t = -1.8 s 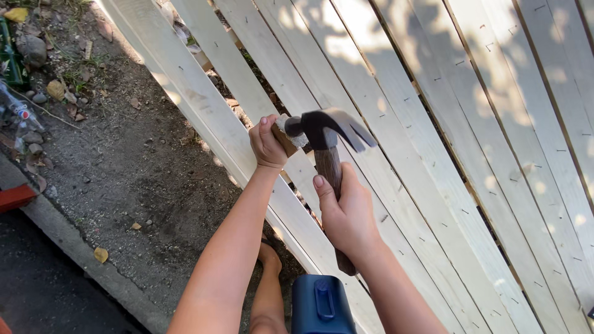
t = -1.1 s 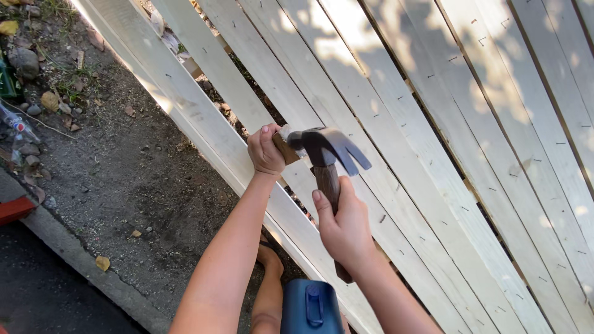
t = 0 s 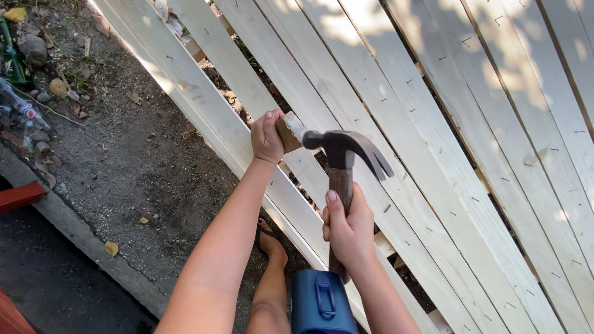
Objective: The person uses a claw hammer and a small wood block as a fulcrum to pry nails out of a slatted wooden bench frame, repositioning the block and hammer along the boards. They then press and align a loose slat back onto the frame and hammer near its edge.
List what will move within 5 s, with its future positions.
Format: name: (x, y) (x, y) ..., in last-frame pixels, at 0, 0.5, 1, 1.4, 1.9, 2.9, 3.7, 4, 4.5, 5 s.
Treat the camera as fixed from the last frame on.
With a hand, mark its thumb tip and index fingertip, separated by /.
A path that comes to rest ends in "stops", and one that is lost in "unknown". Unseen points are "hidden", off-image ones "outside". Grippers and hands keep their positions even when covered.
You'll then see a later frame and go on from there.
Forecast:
claw hammer with wooden handle: (340, 178) (312, 207) (288, 208) (293, 202) (296, 201) (303, 189) (284, 196) (306, 185) (316, 185) (321, 193)
tapered wood block: (291, 134) (288, 132) (293, 132) (291, 130) (292, 129) (287, 119) (280, 117) (279, 114) (281, 120) (244, 138)
left hand: (268, 112)/(284, 122) (266, 109)/(274, 113) (296, 102)/(302, 112) (293, 100)/(306, 105) (288, 98)/(306, 100) (285, 86)/(285, 102) (277, 73)/(271, 89) (276, 72)/(280, 85) (277, 90)/(275, 103) (231, 106)/(243, 120)
right hand: (330, 193)/(329, 203) (306, 216)/(312, 224) (291, 222)/(298, 205) (298, 217)/(304, 203) (292, 215)/(298, 206) (299, 203)/(307, 195) (291, 213)/(296, 197) (306, 206)/(310, 196) (309, 202)/(317, 196) (316, 202)/(323, 205)

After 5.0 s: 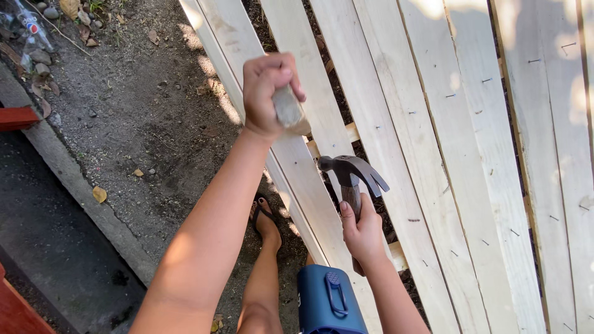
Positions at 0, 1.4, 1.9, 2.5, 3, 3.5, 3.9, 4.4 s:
claw hammer with wooden handle: (351, 195) (366, 177) (382, 169) (479, 138) (451, 126) (420, 152) (399, 226) (327, 228)
tapered wood block: (291, 113) (321, 110) (320, 112) (314, 107) (309, 105) (307, 113) (256, 136) (223, 174)
left hand: (285, 69)/(295, 90) (329, 54)/(323, 78) (326, 56)/(316, 77) (315, 58)/(308, 81) (310, 56)/(298, 79) (311, 64)/(301, 86) (237, 67)/(241, 94) (180, 123)/(199, 142)
right hand: (344, 204)/(349, 208) (378, 170)/(364, 186) (391, 162)/(378, 178) (482, 131)/(440, 136) (467, 114)/(430, 128) (433, 147)/(412, 161) (399, 219)/(386, 225) (315, 224)/(320, 231)

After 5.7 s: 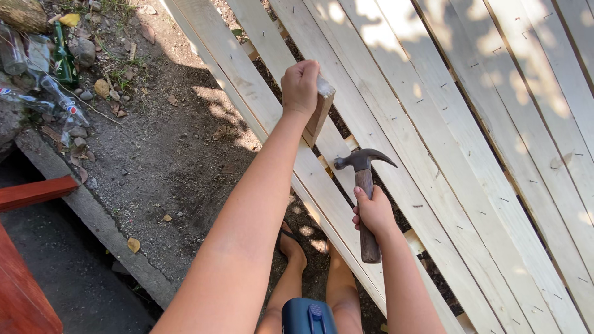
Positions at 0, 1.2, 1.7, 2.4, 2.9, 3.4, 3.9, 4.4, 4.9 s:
claw hammer with wooden handle: (365, 191) (369, 179) (360, 149) (404, 86) (404, 84) (410, 48) (373, 98) (358, 108) (361, 143)
tapered wood block: (319, 111) (307, 113) (317, 112) (320, 107) (314, 106) (317, 103) (319, 105) (317, 109) (312, 108)
left hand: (314, 61)/(318, 79) (286, 91)/(310, 93) (291, 92)/(294, 93) (311, 61)/(319, 51) (282, 73)/(294, 60) (292, 82)/(316, 80) (296, 89)/(313, 84) (297, 92)/(313, 93) (290, 102)/(300, 99)
right hand: (355, 188)/(359, 195) (359, 178)/(362, 186) (358, 143)/(357, 153) (402, 86)/(392, 99) (395, 105)/(404, 107) (375, 88)/(399, 65) (359, 130)/(376, 114) (354, 129)/(366, 112) (355, 158)/(364, 155)

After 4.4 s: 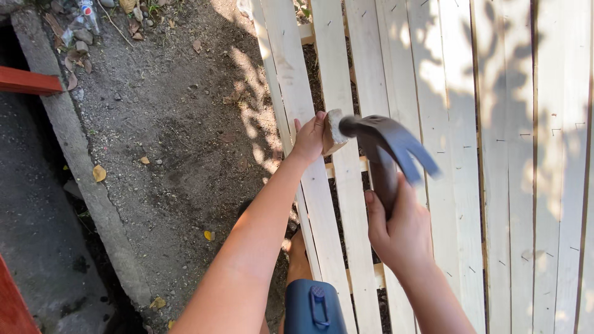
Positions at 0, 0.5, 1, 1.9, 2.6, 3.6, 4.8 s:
claw hammer with wooden handle: (382, 167) (367, 191) (377, 204) (340, 214) (341, 218) (356, 218) (166, 265)
tapered wood block: (334, 132) (330, 131) (312, 145) stops
left hand: (323, 110)/(337, 116) (313, 117)/(322, 116) (296, 158)/(282, 148) (288, 159)/(279, 153) (265, 182)/(269, 185) (287, 222)/(283, 188) (147, 179)/(143, 165)
right hand: (371, 184)/(388, 173) (355, 203)/(365, 203) (369, 202)/(365, 208) (327, 223)/(337, 219) (331, 220)/(327, 222) (350, 248)/(365, 223) (181, 285)/(201, 274)

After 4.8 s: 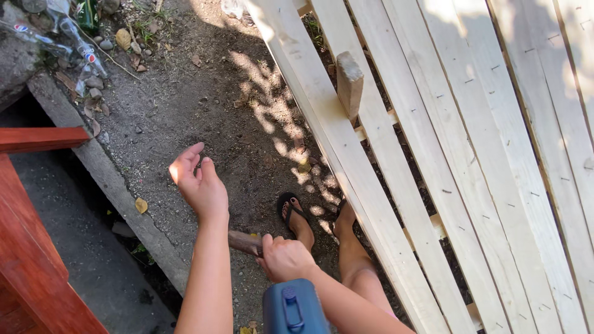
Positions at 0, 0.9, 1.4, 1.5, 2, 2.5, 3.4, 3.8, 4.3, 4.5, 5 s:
claw hammer with wooden handle: (243, 242) (288, 213) (317, 192) (299, 204) (326, 195) (286, 235) (292, 233) (411, 194) (432, 184) (429, 178) (431, 175)
tapered wood block: (350, 85) (350, 85) (350, 85) (350, 85) (350, 85) (350, 85) (350, 85) (350, 85) (383, 70) (381, 97) (387, 112)
left hand: (207, 161)/(201, 148) (236, 161)/(226, 147) (263, 161)/(230, 143) (270, 171)/(239, 151) (270, 173)/(242, 146) (268, 158)/(239, 131) (288, 155)/(268, 127) (350, 114)/(318, 78) (396, 94)/(372, 60) (386, 97)/(359, 60) (396, 120)/(374, 95)
right hand: (263, 257)/(278, 244) (293, 235)/(310, 230) (301, 225)/(315, 224) (300, 223)/(317, 222) (316, 219)/(331, 222) (286, 262)/(296, 250) (294, 251)/(311, 253) (391, 220)/(392, 214) (414, 209)/(415, 204) (411, 205)/(413, 201) (416, 206)/(418, 200)

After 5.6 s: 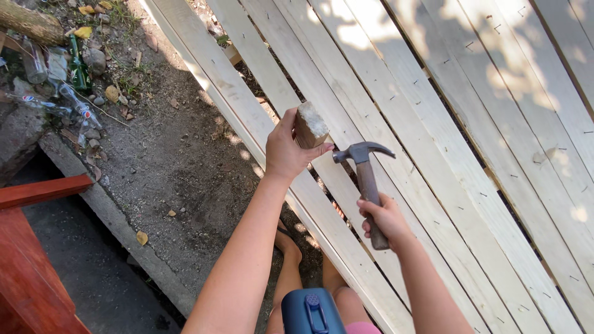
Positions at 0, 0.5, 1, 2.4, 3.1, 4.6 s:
claw hammer with wooden handle: (367, 184) (333, 170) (361, 162) (386, 134) (385, 119) (370, 176)
tapered wood block: (311, 127) (274, 137) (247, 111) (272, 142) (270, 137) (265, 119)
left hand: (333, 143)/(304, 112) (305, 145)/(278, 119) (280, 113)/(241, 93) (292, 150)/(264, 127) (294, 147)/(265, 123) (223, 106)/(228, 135)
right hand: (363, 201)/(364, 199) (329, 178)/(330, 182) (351, 174)/(355, 179) (388, 149)/(384, 155) (382, 133)/(378, 141) (360, 190)/(364, 196)

